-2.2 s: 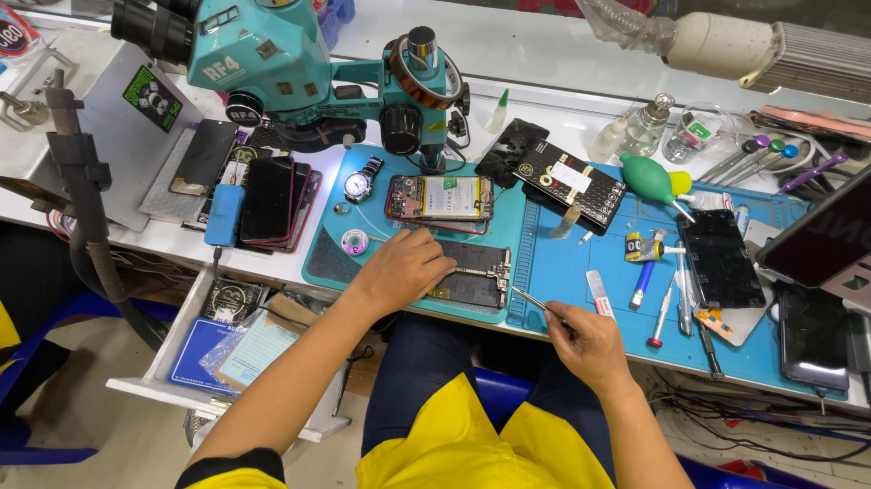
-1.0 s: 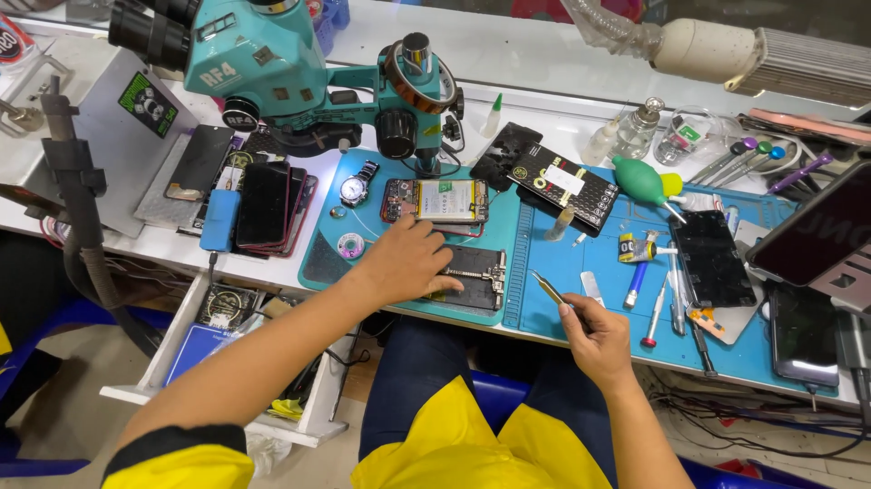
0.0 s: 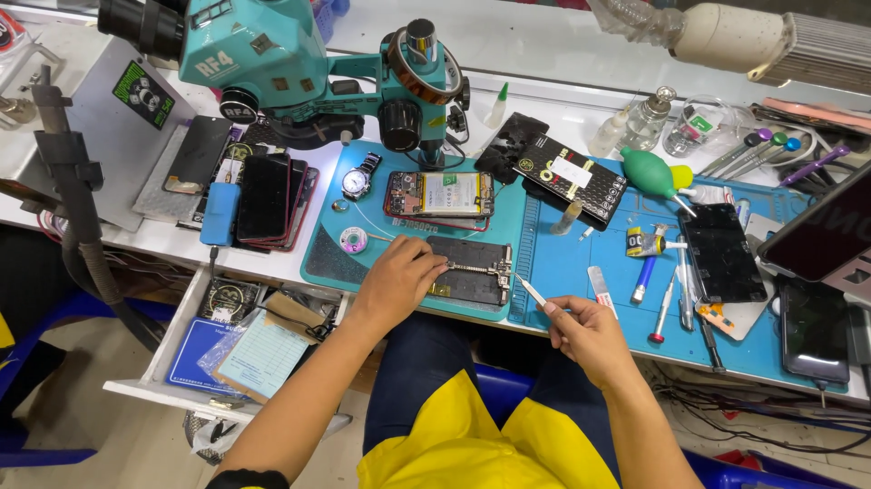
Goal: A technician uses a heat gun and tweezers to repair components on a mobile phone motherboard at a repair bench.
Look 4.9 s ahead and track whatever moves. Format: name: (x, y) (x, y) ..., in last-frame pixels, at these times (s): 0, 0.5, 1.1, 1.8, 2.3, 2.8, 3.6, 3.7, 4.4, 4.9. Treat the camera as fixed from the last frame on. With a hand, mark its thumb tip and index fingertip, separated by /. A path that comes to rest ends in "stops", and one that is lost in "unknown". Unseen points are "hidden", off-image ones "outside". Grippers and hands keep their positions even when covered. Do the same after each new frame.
curved metal tweezers: (540, 299) (540, 300) (541, 298) (551, 289) (569, 272) (562, 281) (566, 300) (565, 301) (602, 271) (595, 274)
small black phone circuit board: (502, 274) (502, 274) (502, 274) (514, 259) (551, 235) (538, 245) (529, 269) (528, 271) (557, 240) (552, 243)
left hand: (443, 264)/(442, 264) (443, 263)/(443, 264) (450, 277)/(452, 268) (485, 278)/(484, 270) stops
right hand: (548, 308)/(536, 306) (547, 307)/(536, 306) (550, 306)/(538, 305) (559, 298)/(544, 294) (580, 290)/(564, 289) (574, 294)/(553, 294) (589, 313)/(586, 306) (585, 314)/(584, 309) (623, 296)/(601, 282) (613, 293)/(588, 290)

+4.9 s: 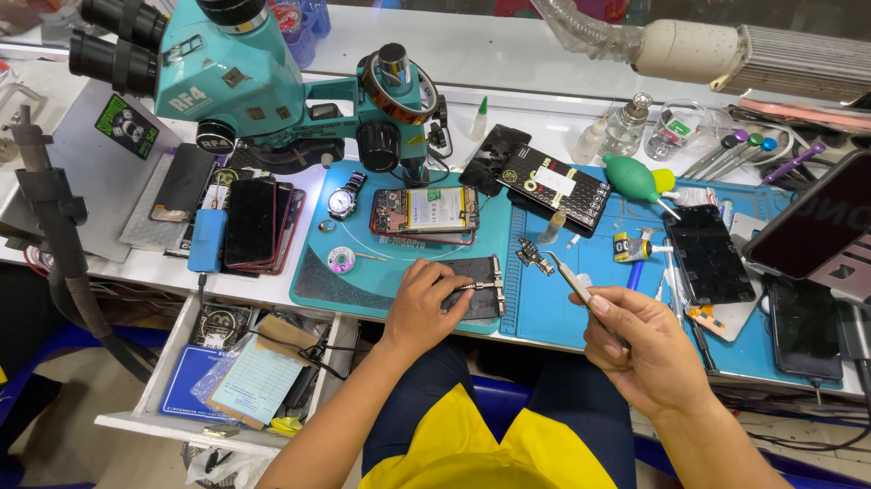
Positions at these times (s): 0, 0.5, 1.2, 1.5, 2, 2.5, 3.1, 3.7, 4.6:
curved metal tweezers: (577, 285) (514, 291) (517, 286) (518, 289) (557, 283) (610, 296) (618, 325) stops
small black phone circuit board: (533, 255) (480, 305) (483, 296) stops
left hand: (470, 292)/(470, 282) (445, 323)/(435, 278) (476, 326)/(450, 286) (481, 340)/(452, 282) (480, 339)/(451, 283) (490, 344)/(451, 281) (312, 244)/(308, 222) (422, 286)/(407, 272) (416, 316)/(405, 284)
right hand: (597, 302)/(572, 301) (541, 286)/(527, 294) (538, 287)/(527, 293) (539, 287)/(528, 292) (578, 290)/(566, 281) (624, 320)/(622, 296) (667, 311)/(670, 296) (532, 343)/(539, 330) (475, 370)/(482, 373)

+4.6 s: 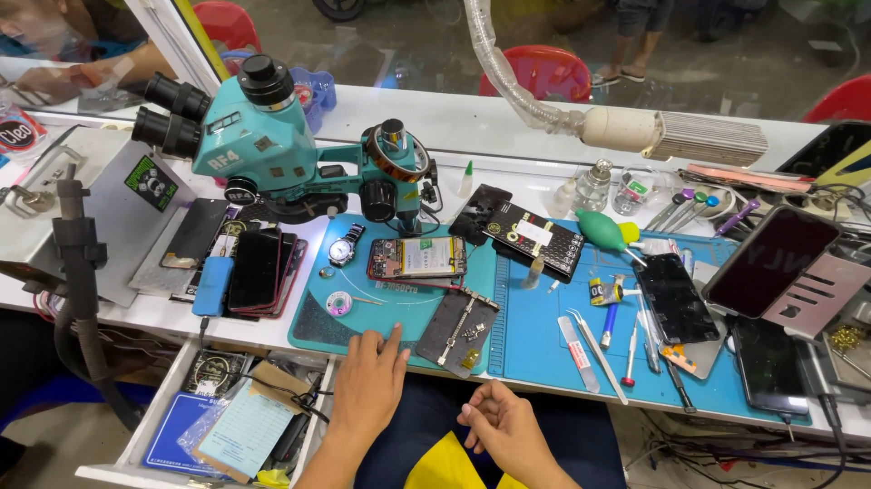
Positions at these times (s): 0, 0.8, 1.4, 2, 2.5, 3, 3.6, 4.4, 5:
black corded soldering iron: hidden hidden hidden hidden hidden hidden hidden outside (751, 374)
left hand: (407, 354)/(397, 324) (376, 373)/(376, 360) (358, 396)/(355, 392) (398, 376)/(405, 359) (394, 355)/(394, 355) (462, 334)/(462, 331) (443, 323)/(444, 328) (448, 318)/(448, 316) (455, 314)/(455, 309)
right hand: (464, 407)/(471, 409) (423, 438)/(427, 437) (383, 414)/(347, 384) (441, 377)/(435, 366) (476, 355)/(469, 346) (464, 352)/(463, 327) (598, 342)/(595, 337) outside outside

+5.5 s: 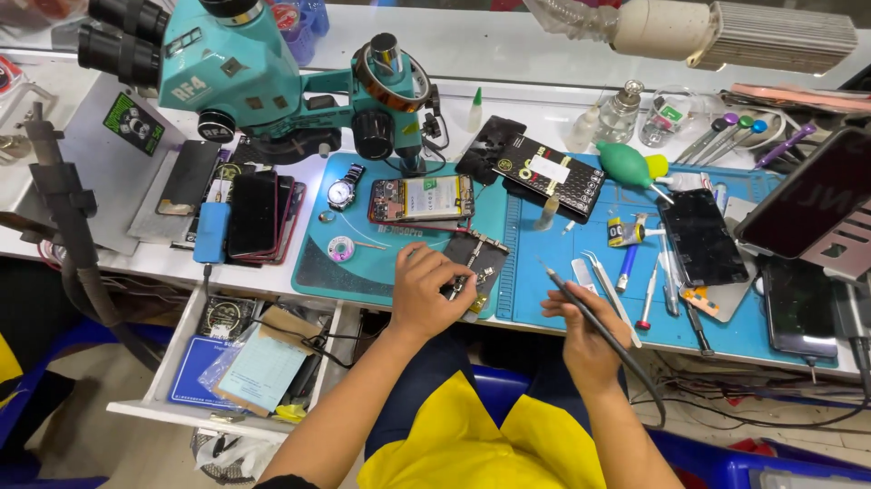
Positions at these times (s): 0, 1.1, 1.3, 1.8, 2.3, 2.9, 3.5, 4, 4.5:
black corded soldering iron: (588, 315) (551, 330) (551, 329) (551, 330) (551, 330) (552, 330) (551, 329) stops
right hand: (567, 302)/(565, 285) (518, 301)/(521, 299) (517, 301)/(520, 300) (518, 301)/(519, 299) stops

